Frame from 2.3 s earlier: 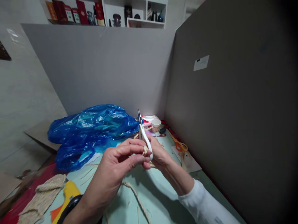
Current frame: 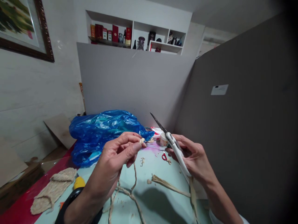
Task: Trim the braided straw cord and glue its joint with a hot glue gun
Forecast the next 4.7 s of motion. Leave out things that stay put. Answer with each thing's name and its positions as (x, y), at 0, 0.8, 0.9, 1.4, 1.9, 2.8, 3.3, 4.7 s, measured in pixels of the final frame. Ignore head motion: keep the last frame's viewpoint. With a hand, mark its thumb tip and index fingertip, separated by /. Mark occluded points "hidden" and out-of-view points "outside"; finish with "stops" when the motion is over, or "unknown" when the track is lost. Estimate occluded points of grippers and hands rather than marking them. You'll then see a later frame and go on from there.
white-handled scissors: (171, 141) (168, 141) (168, 143) (195, 130) (191, 133) (189, 135) (186, 135) (158, 151)
braided straw cord: (141, 143) (152, 154) (153, 153) (158, 149) (163, 158) (162, 157) (155, 157) (131, 134)
left hand: (143, 142)/(144, 145) (152, 151)/(153, 156) (153, 152)/(156, 158) (150, 154)/(150, 149) (159, 168)/(156, 159) (157, 160)/(154, 163) (154, 150)/(149, 163) (127, 135)/(127, 140)
right hand: (167, 150)/(166, 141) (159, 154)/(162, 138) (157, 156)/(160, 141) (179, 145)/(182, 135) (183, 147)/(183, 139) (185, 149)/(183, 144) (183, 150)/(179, 144) (179, 159)/(161, 143)

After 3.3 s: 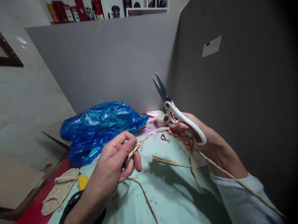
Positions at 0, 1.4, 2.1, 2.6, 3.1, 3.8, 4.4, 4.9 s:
white-handled scissors: (173, 111) (148, 134) (150, 129) (155, 123) (151, 123) (149, 131) (150, 132) (157, 115)
braided straw cord: (141, 142) (110, 124) (111, 134) (114, 132) (121, 135) (114, 148) (113, 154) (124, 139)
left hand: (138, 135)/(135, 150) (106, 126)/(106, 132) (106, 124)/(109, 132) (117, 128)/(117, 126) (121, 132)/(123, 133) (117, 139)/(116, 127) (120, 137)/(117, 131) (126, 139)/(127, 131)
right hand: (171, 127)/(168, 122) (171, 138)/(149, 125) (173, 135)/(153, 122) (159, 134)/(151, 121) (153, 132)/(150, 123) (163, 133)/(150, 114) (165, 132)/(151, 120) (148, 133)/(150, 117)

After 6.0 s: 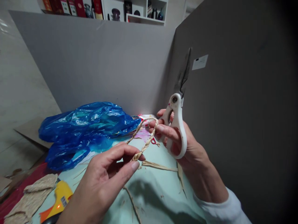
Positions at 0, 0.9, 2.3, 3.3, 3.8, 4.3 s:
white-handled scissors: (176, 105) (171, 106) (161, 114) (149, 121) (136, 147) (135, 150)
braided straw cord: (141, 152) (144, 150) (142, 152) (132, 154) (103, 165) (106, 170)
left hand: (142, 158)/(143, 162) (143, 156)/(147, 166) (143, 157)/(142, 164) (139, 151)/(139, 148) (115, 144)/(109, 134) (118, 148)/(109, 132)
right hand: (156, 126)/(160, 115) (152, 127)/(156, 117) (146, 127)/(152, 120) (139, 140)/(140, 127) (134, 165)/(129, 140) (134, 163)/(129, 141)

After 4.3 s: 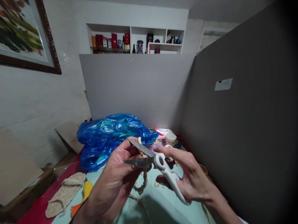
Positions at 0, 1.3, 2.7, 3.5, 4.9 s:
white-handled scissors: (160, 163) (176, 141) (177, 140) (171, 140) (163, 148)
braided straw cord: (144, 174) (154, 146) (159, 152) (161, 162) (134, 173)
left hand: (152, 158)/(146, 143) (160, 160)/(163, 146) (164, 157)/(156, 160) (161, 161)/(161, 174) (137, 142)/(141, 147)
right hand: (158, 176)/(155, 153) (155, 157)/(162, 144) (159, 159)/(165, 143) (162, 158)/(170, 142) (181, 156)/(166, 142)

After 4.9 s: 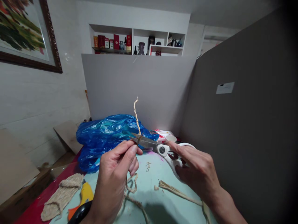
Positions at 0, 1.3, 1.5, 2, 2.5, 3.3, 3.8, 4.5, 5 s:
white-handled scissors: (164, 151) (198, 137) (195, 140) (192, 139) (188, 137) (193, 138) (193, 139) (173, 156) (160, 162)
braided straw cord: (136, 177) (164, 178) (164, 183) (158, 155) (164, 167) (166, 176) (161, 162) (126, 180) (128, 190)
left hand: (139, 144)/(143, 150) (166, 164)/(172, 172) (171, 170)/(172, 174) (160, 162)/(161, 168) (161, 173)/(160, 186) (169, 178)/(168, 178) (163, 164)/(164, 178) (145, 146)/(147, 150) (144, 151)/(147, 156)
right hand: (183, 159)/(167, 145) (174, 148)/(176, 141) (170, 151)/(172, 144) (173, 143)/(177, 141) (170, 145)/(174, 140) (171, 147)/(173, 142) (173, 147)/(174, 142) (168, 171)/(164, 154) (154, 181)/(152, 162)

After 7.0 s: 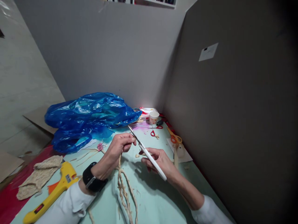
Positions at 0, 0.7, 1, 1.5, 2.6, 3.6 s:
white-handled scissors: (146, 152) (162, 149) (161, 149) (159, 152) stops
braided straw cord: (123, 185) (120, 184) (115, 204) (102, 216) (112, 202) (113, 221)
left hand: (137, 137)/(138, 134) (140, 138)/(143, 134) (129, 149)/(127, 153) (120, 172)/(119, 179) (124, 173)/(128, 178) (123, 174)/(124, 185)
right hand: (137, 160)/(138, 158) (169, 157)/(165, 151) (168, 154)/(164, 148) (121, 167)/(124, 170) (131, 167)/(130, 172) (133, 160)/(136, 164)

